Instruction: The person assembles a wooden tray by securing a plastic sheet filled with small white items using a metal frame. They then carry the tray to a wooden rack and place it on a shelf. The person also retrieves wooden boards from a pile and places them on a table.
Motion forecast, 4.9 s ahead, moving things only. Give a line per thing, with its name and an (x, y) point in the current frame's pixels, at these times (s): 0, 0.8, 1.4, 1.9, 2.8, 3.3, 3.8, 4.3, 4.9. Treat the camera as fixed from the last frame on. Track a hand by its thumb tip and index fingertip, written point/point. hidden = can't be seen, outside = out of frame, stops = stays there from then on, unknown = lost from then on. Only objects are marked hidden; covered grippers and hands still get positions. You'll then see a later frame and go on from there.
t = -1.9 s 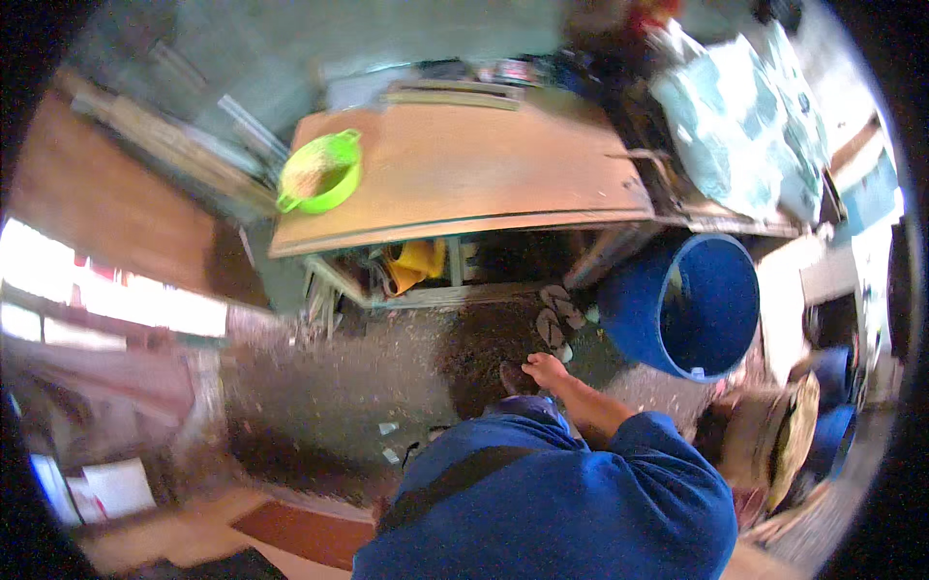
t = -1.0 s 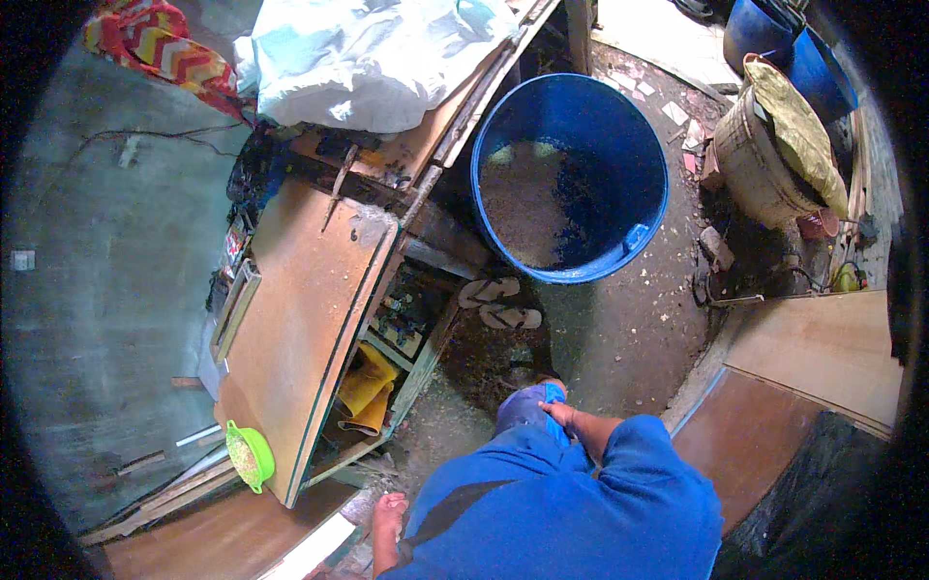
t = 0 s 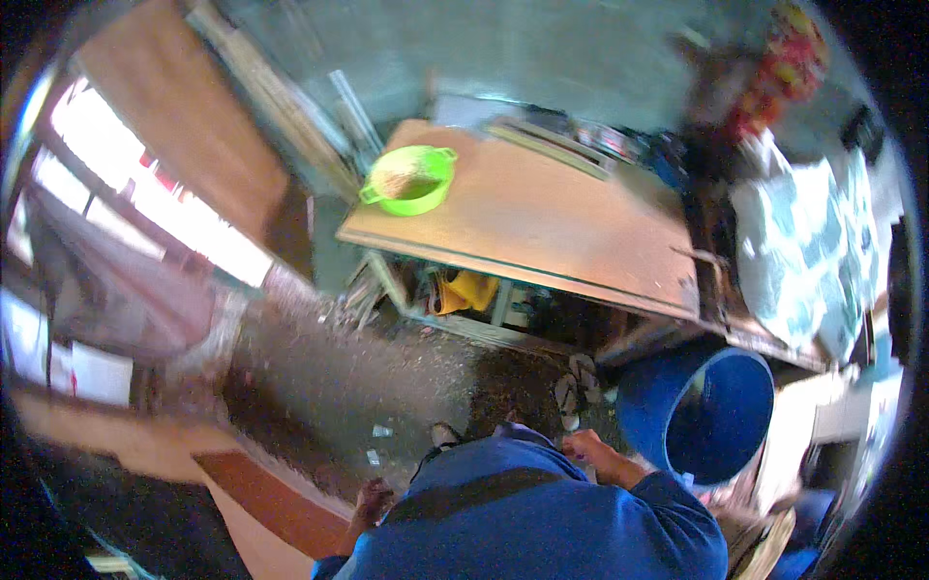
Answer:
plywood door: (196, 130) (196, 130) (196, 130) (196, 130) (196, 130) (196, 130) (180, 145) (204, 122) (220, 121)
left hand: (388, 490)/(390, 480) (383, 506)/(388, 503) (341, 457)/(346, 461) (346, 461)/(350, 465) (289, 444)/(290, 441) (259, 434)/(259, 433) (246, 416)/(250, 417) (208, 374)/(211, 372) (202, 367)/(206, 367)
right hand: (560, 444)/(561, 448) (477, 368)/(482, 359) (377, 313)/(374, 302) (338, 269)/(335, 258) (262, 270)/(260, 262) (199, 216)/(199, 201) (163, 177)/(167, 148) (187, 162)/(189, 141) (202, 153)/(196, 141)

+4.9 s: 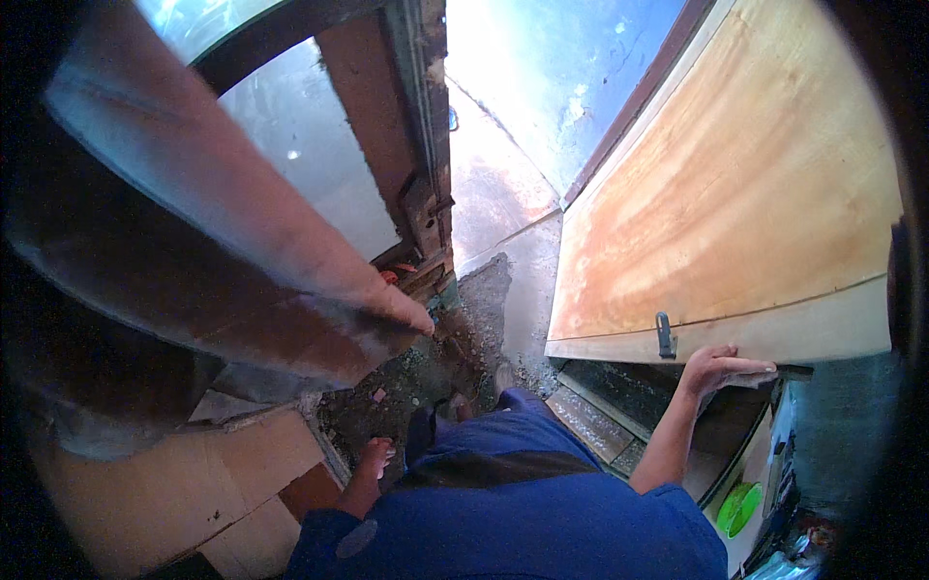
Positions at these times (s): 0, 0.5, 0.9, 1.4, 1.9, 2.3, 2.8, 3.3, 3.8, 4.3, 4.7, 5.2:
plywood door: (726, 217) (718, 236) (718, 236) (718, 236) hidden hidden hidden hidden hidden hidden hidden hidden
left hand: (387, 441)/(390, 439) (416, 366)/(418, 368) (456, 323)/(457, 327) (488, 254)/(484, 264) (448, 186)/(451, 191) (433, 143)/(435, 147) (385, 145)/(388, 144) (346, 127)/(349, 127) (305, 99)/(308, 98) (283, 110)/(285, 109) (259, 93)/(262, 92) (250, 82)/(251, 83)
right hand: (734, 336)/(768, 359) (609, 212)/(631, 195) (589, 250)/(595, 243) (574, 175)/(576, 176) (550, 137)/(551, 140) (520, 104)/(520, 106) (465, 77)/(466, 79) (414, 70)/(415, 71) (372, 54)/(372, 56) (361, 54)/(360, 54) (328, 45)/(329, 46) (311, 40)/(312, 41)

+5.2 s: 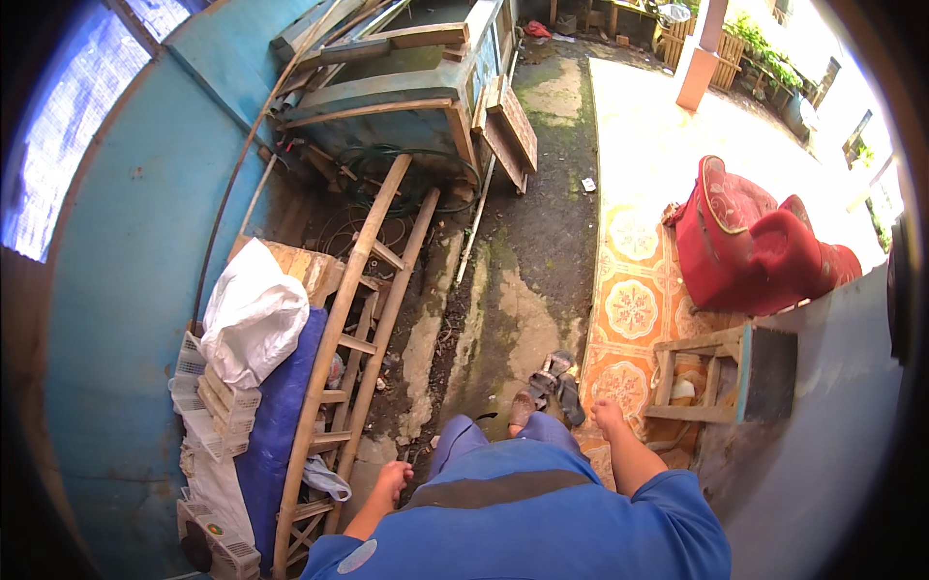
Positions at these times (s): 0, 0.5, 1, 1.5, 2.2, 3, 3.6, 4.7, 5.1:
wooden board with blue edge strip: (512, 126) (512, 126) (512, 126) (512, 126) (509, 126) (541, 143) (520, 179) (513, 230) (560, 268)
left hand: (407, 464)/(409, 466) (422, 361)/(424, 363) (415, 259)/(418, 261) (426, 317)/(431, 317) (455, 252)/(465, 270) (464, 210)/(466, 215) (459, 214)/(469, 234) (515, 248)/(525, 255) (587, 281)/(592, 290)
right hand: (591, 408)/(592, 404) (591, 316)/(592, 316) (562, 197)/(559, 210) (519, 134)/(511, 150) (512, 124)/(500, 132) (566, 129)/(561, 134) (546, 136)/(551, 136) (482, 142)/(485, 146) (489, 135)/(492, 141)

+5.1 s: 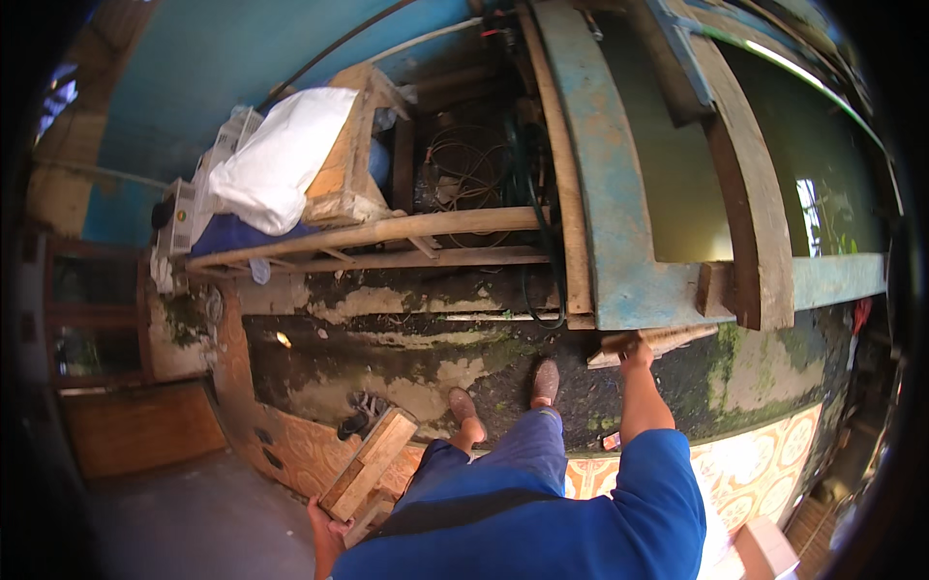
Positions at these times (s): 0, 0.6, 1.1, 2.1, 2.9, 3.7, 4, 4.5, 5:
wooden board with blue edge strip: (369, 464) (354, 473) (339, 479) (307, 467) (250, 451) (221, 446) (211, 443) (193, 449) (180, 445)
wooden board with blue edge strip: (653, 345) (637, 413) (472, 377) (246, 355) (208, 349) (184, 361) (176, 367) (170, 384) (166, 392)
left hand: (317, 492)/(334, 490) (343, 502)/(356, 497) (349, 509)/(360, 503) (326, 510)/(332, 503) (275, 480)/(276, 475) (234, 471)/(235, 466) (228, 464)/(230, 458) (209, 469)/(211, 464) (190, 466)/(192, 462)
right hand: (637, 330)/(634, 331) (636, 431)/(651, 436) (495, 423)/(517, 406) (263, 343)/(257, 337) (212, 342)/(211, 332) (186, 354)/(186, 344) (176, 362)/(176, 353) (171, 380)/(171, 371) (168, 390)/(169, 383)

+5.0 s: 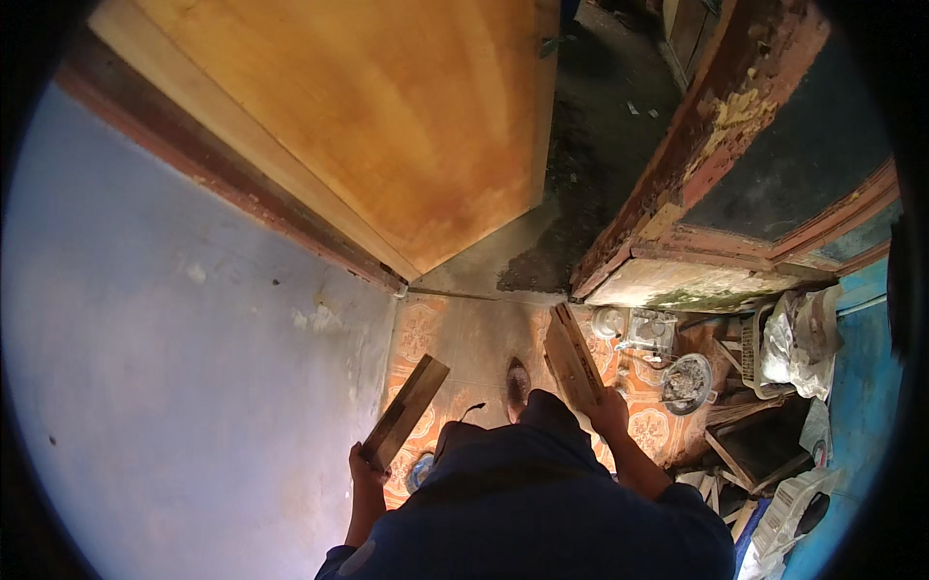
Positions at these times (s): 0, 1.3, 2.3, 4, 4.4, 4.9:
plywood door: (392, 116) (392, 116) outside (615, 17) stops
wooden board with blue edge strip: (405, 412) (521, 167) (614, 113) (676, 147) (679, 147) (682, 141)
wooden board with blue edge strip: (573, 360) (615, 121) (702, 111) (760, 142) (761, 148) (757, 137)
left hand: (356, 443)/(370, 442) (474, 193)/(484, 205) (565, 122)/(573, 138) (661, 219)/(660, 231) (667, 219)/(656, 230) (657, 206)/(651, 218)
right hand: (583, 407)/(600, 396) (606, 159)/(625, 163) (649, 131)/(677, 147) (696, 103)/(729, 130) stops

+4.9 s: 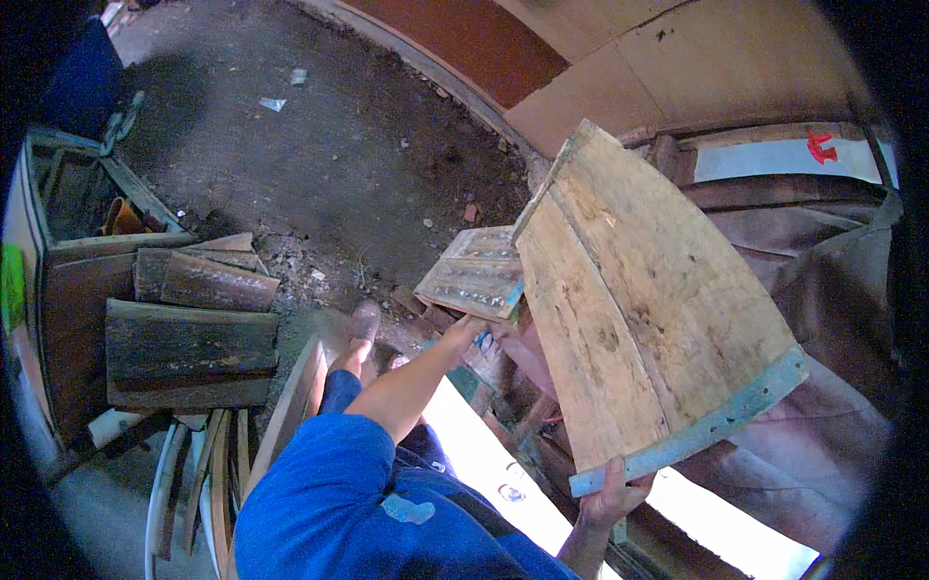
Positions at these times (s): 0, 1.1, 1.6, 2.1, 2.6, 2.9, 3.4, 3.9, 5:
plywood door: (286, 418) (297, 414) (287, 414) (293, 433) stops
wooden board with blue edge strip: (476, 274) (482, 301) (482, 301) (482, 301) (482, 301) (482, 301) (518, 252) (553, 248) (548, 250)
wooden board with blue edge strip: (650, 312) (635, 314) (636, 320) (611, 300) (377, 249) (315, 303) (305, 337) (289, 337) (276, 345)
left hand: (480, 320)/(469, 309) (323, 407)/(308, 409) (305, 411)/(289, 409) (301, 413)/(286, 409) (316, 347)/(238, 317) (265, 360)/(232, 321) (236, 398)/(213, 383) (232, 411)/(210, 394) (239, 429)/(207, 415)
right hand: (611, 460)/(646, 436) (633, 430)/(658, 409) (635, 417)/(654, 402) (609, 386)/(626, 369) (468, 364)/(485, 308) (409, 377)/(395, 322) (501, 284)/(554, 270) (547, 279)/(590, 276) (554, 282)/(582, 285)

